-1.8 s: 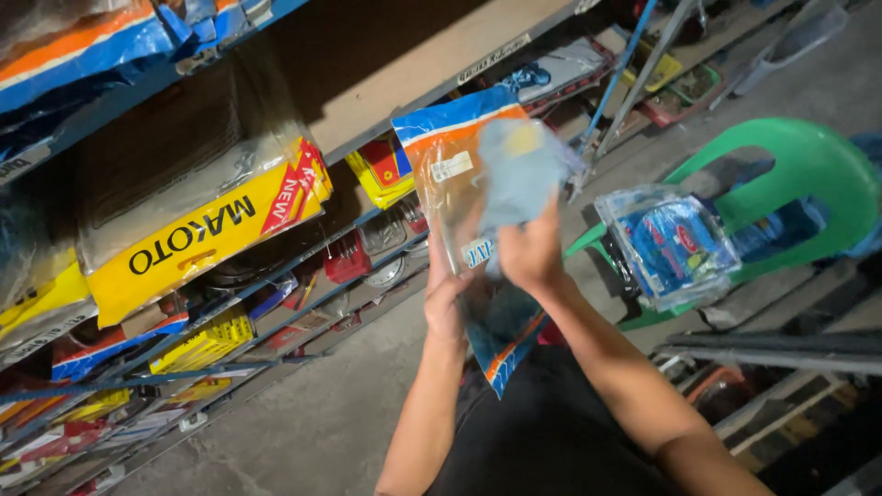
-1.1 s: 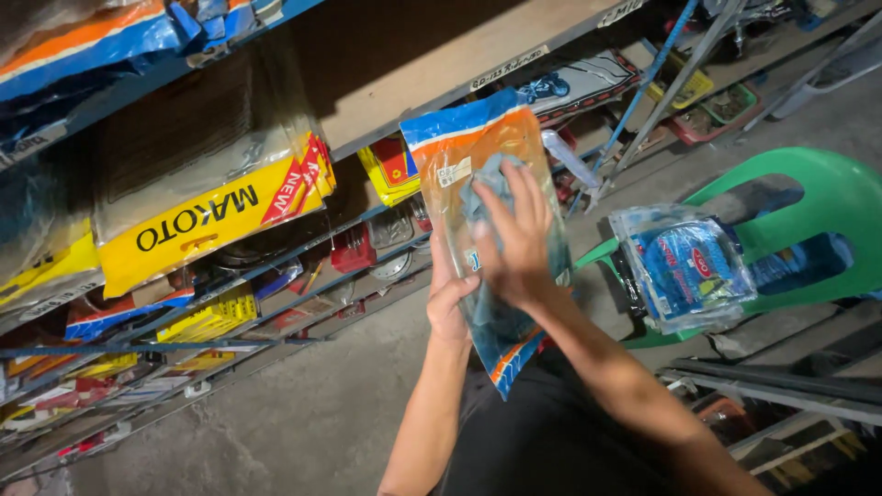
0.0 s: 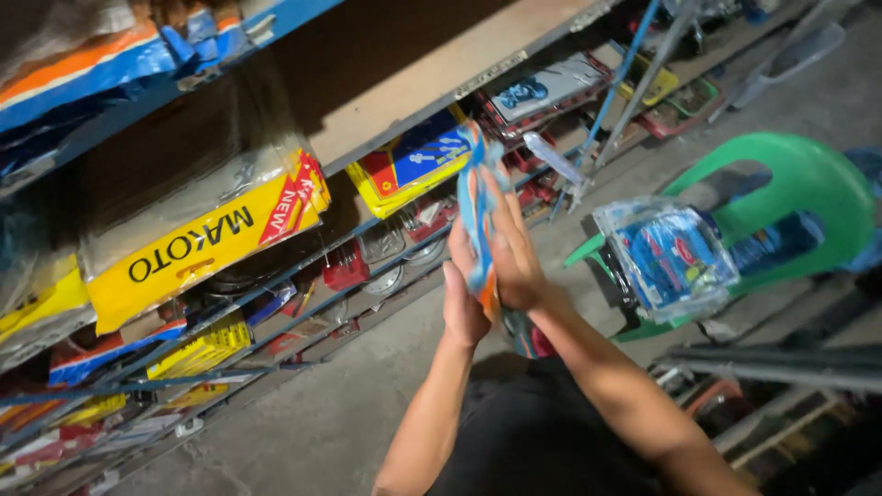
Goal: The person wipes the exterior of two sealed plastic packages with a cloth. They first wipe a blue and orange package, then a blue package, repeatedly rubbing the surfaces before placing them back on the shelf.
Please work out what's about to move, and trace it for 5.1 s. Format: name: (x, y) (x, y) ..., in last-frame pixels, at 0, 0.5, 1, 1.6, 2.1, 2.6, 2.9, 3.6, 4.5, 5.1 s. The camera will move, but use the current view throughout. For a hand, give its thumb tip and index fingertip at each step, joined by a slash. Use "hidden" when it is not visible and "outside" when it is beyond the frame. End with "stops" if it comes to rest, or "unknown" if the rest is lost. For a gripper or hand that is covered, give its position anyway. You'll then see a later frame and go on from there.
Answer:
blue and orange Toko plastic package: (488, 241) (476, 265) (487, 269) (489, 251) (523, 231) (506, 210) (538, 231) (522, 220) (546, 198) (549, 188)
gray-blue cloth: (493, 176) (472, 183) (472, 186) (494, 175) (491, 175) (534, 179) (485, 191) (500, 160) (637, 285) (647, 222)
left hand: (439, 252)/(462, 208) (438, 249)/(454, 216) (425, 266)/(433, 212) (391, 244)/(451, 194) (466, 312)/(475, 199) (421, 299)/(441, 189) (447, 300)/(468, 225) (495, 322)/(498, 200) (499, 277)/(486, 218) (478, 288)/(468, 245)
right hand: (491, 243)/(476, 180) (487, 237)/(458, 174) (470, 208)/(440, 147) (481, 235)/(472, 171) (497, 225)/(474, 161) (519, 231)/(511, 180) (472, 247)/(450, 199) (491, 209)/(490, 147) (609, 186)/(625, 175) (649, 154)/(626, 153)

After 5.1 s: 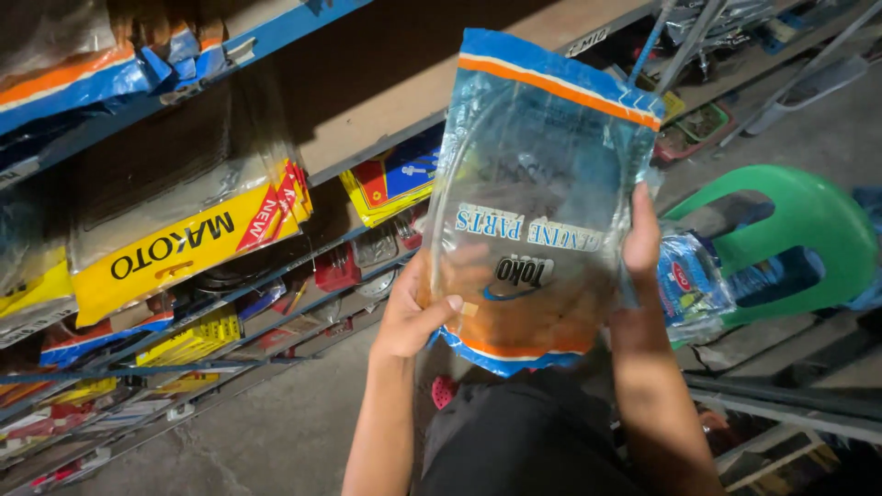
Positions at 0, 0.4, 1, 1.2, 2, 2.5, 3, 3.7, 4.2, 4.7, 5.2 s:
blue and orange Toko plastic package: (537, 207) (495, 222) (474, 231) (484, 219) (496, 252) (492, 263) (466, 243) (485, 237) (499, 239) (513, 256) (535, 233)
gray-blue cloth: (634, 241) (539, 224) (462, 255) (450, 271) (464, 184) (455, 160) (479, 218) (470, 258) (468, 237) (476, 247) (502, 225)
left hand: (468, 299)/(459, 259) (481, 291)/(470, 252) (435, 284)/(459, 253) (460, 316)/(455, 274) (467, 332)/(456, 265) (458, 362)/(452, 295) (486, 354)/(479, 264) (454, 239)/(440, 198) (462, 267)/(466, 239) (481, 273)/(467, 235) (515, 276)/(494, 228)
right hand: (633, 176)/(613, 176) (537, 258)/(535, 233) (482, 300)/(444, 231) (473, 328)/(425, 259) (471, 214)/(447, 203) (462, 189)/(436, 175) (457, 256)/(477, 177) (466, 302)/(458, 233) (480, 278)/(459, 212) (487, 282)/(467, 215) (522, 241)/(497, 187)

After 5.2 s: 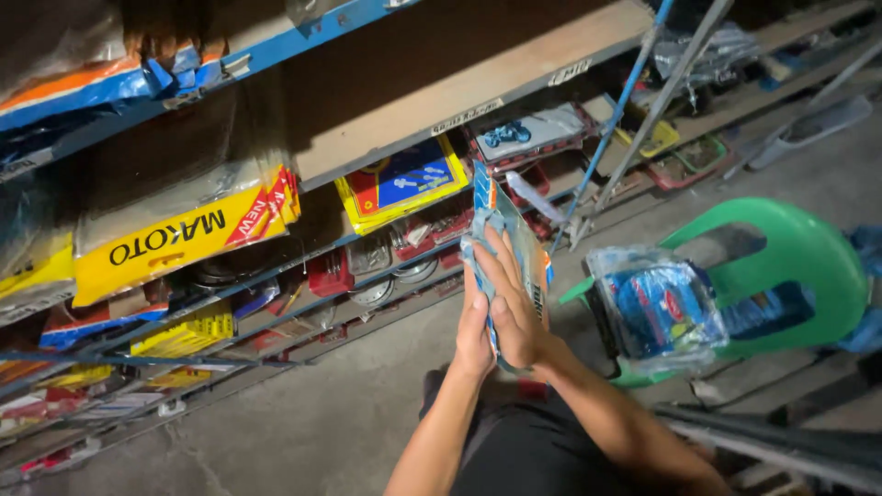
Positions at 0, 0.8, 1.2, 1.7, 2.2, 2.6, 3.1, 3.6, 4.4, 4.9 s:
blue and orange Toko plastic package: (513, 255) (532, 273) (510, 264) (500, 272) (525, 224) (488, 151) (470, 143) (445, 123) (411, 76) (416, 67)
gray-blue cloth: (480, 245) (508, 200) (457, 233) (581, 251) (629, 262) (590, 204) (579, 235) (536, 231) (478, 177) (495, 154)
left hand: (489, 297)/(474, 246) (528, 315)/(486, 232) (475, 310)/(437, 234) (425, 307)/(414, 210) (451, 263)/(487, 257) (472, 253)/(467, 245) (457, 266)/(406, 256) (409, 231)/(385, 222) (408, 198)/(374, 165) (400, 187)/(370, 151)
right hand: (497, 264)/(479, 206) (517, 259)/(491, 197) (483, 267)/(437, 203) (567, 234)/(563, 221) (628, 223)/(621, 235) (582, 154)/(579, 152) (593, 207)/(589, 193) (540, 230)/(549, 193) (476, 173)/(483, 124) (493, 145)/(500, 102)

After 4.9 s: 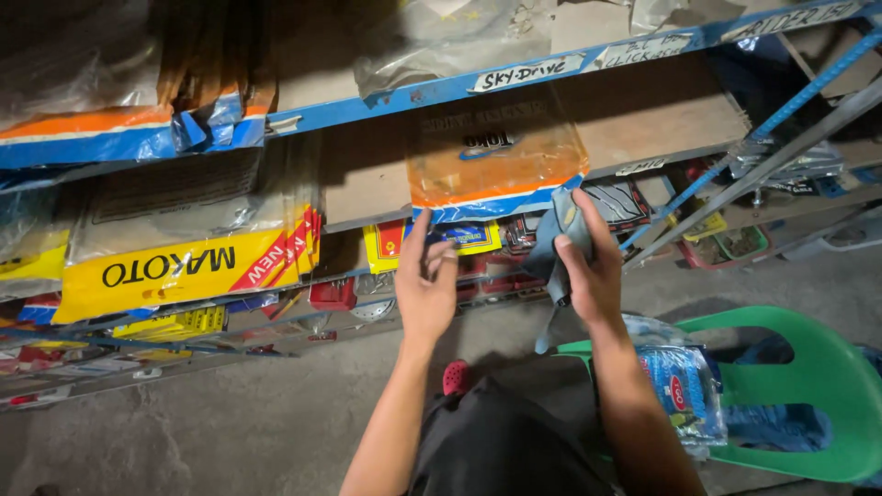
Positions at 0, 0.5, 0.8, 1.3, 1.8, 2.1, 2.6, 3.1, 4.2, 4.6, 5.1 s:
blue and orange Toko plastic package: (493, 143) (487, 149) (555, 215) stops
gray-blue cloth: (558, 248) (551, 239) (580, 280) (679, 429) (655, 404) (641, 394) (646, 403) (650, 421) (697, 471) (652, 443) (645, 395)
blue Takasago plastic package: (678, 394) (678, 394) (678, 394) (678, 394) (678, 394) (678, 394) (683, 387) (693, 390) (749, 385) (774, 368) (673, 310)
left hand: (448, 258)/(424, 215) (453, 260)/(426, 219) (519, 293)/(522, 262) (630, 394)/(641, 384) (624, 363)/(631, 343) (623, 360)/(626, 341) (623, 351)/(618, 343) (652, 367)/(646, 358) (636, 360)/(641, 344) (636, 378)/(649, 332) (572, 323)/(580, 294)
right hand: (559, 240)/(573, 195) (548, 229)/(560, 188) (590, 271)/(601, 240) (670, 421)/(692, 417) (641, 400)/(668, 395) (632, 390)/(650, 385) (640, 406)/(655, 395) (663, 420)/(672, 416) (717, 442)/(718, 443) (709, 416)/(709, 406) (660, 388)/(660, 394)

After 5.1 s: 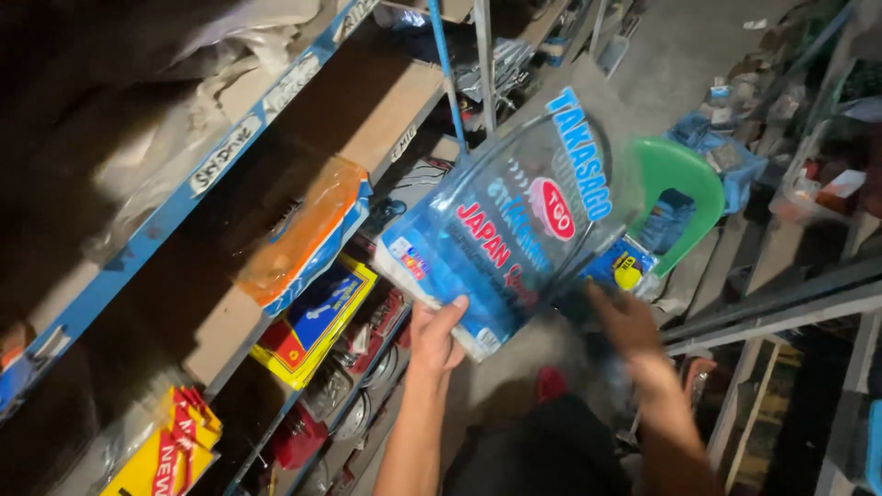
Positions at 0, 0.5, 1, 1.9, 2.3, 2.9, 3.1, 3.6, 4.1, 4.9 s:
gray-blue cloth: (586, 303) (605, 259) (556, 321) (552, 263) (514, 294) (458, 371) (434, 371) (412, 415) (400, 452) (355, 435)
blue Takasago plastic package: (517, 220) (566, 243) (543, 220) (519, 241) (501, 281) (421, 318) (396, 335) (369, 356) (352, 390) (373, 391)
left hand: (463, 304)/(449, 272) (505, 304)/(503, 272) (523, 303)/(514, 291) (550, 285)/(566, 295) (513, 326)/(521, 329) (443, 375)/(432, 366) (423, 396)/(405, 385) (391, 454)/(364, 426) outside/(342, 469) outside/(364, 487)
right hand: (589, 287)/(597, 289) (582, 306)/(590, 258) (550, 386)/(540, 334) (565, 294)/(555, 262) (522, 335)/(499, 300) (453, 378)/(426, 338) (437, 402)/(409, 361) (414, 458)/(378, 412) outside/(365, 461) (368, 494)/(319, 451)

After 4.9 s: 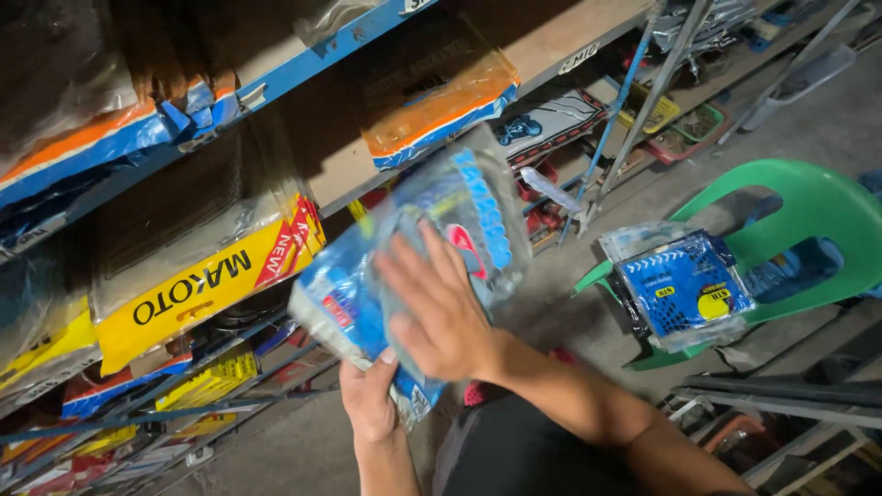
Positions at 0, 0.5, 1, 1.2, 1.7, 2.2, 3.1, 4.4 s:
gray-blue cloth: (411, 262) (501, 250) (435, 283) (397, 276) (361, 316) (360, 294) (355, 269) (358, 309)
blue Takasago plastic package: (413, 269) (458, 292) (404, 323) (373, 359) (297, 360) (286, 313) (293, 310) (264, 343)
left hand: (391, 354)/(381, 321) (427, 345)/(436, 325) (353, 347)/(357, 341) (293, 387)/(305, 396) (232, 385)/(168, 411) (296, 357)/(284, 343) (303, 351)/(300, 344) (267, 390)/(260, 390)
right hand: (396, 314)/(377, 254) (482, 231)/(483, 245) (406, 260)/(426, 265) (368, 288)/(388, 278) (329, 314)/(334, 321) (325, 265)/(334, 277) (318, 247)/(331, 256) (322, 281)/(327, 284)

